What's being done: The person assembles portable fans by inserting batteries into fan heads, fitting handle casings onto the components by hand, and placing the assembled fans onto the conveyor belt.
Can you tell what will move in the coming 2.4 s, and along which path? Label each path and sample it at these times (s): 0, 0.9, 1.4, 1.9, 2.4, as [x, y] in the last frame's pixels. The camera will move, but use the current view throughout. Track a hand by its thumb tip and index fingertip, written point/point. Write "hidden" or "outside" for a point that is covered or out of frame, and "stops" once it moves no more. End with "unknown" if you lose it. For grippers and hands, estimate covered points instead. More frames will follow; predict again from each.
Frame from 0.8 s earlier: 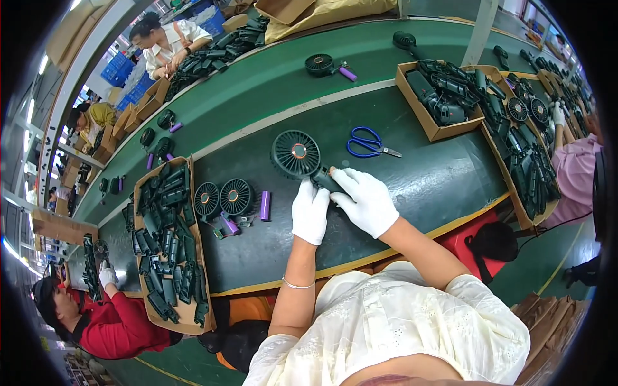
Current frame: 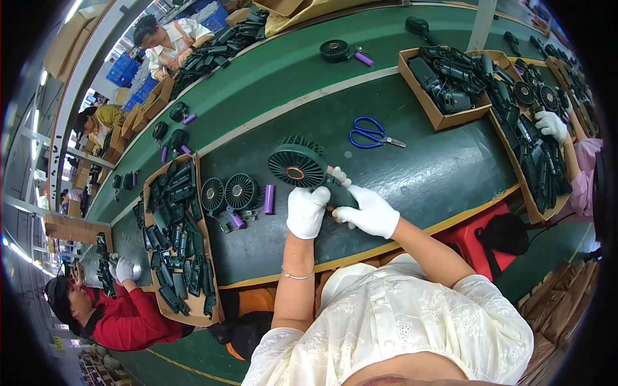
dark green portable fan with handle: [303, 169] [288, 153] [300, 66] [313, 62] [313, 62]
fan head with wired purple battery: [241, 192] [241, 192] [241, 192] [253, 198] [330, 187]
left hand: [321, 189]/[325, 169] [314, 170]/[323, 159] [329, 164]/[336, 155] [267, 219]/[266, 208] [213, 252]/[193, 245]
right hand: [334, 214]/[334, 197] [341, 173]/[343, 175] [314, 89]/[303, 78] [271, 204]/[262, 174] [346, 191]/[338, 158]

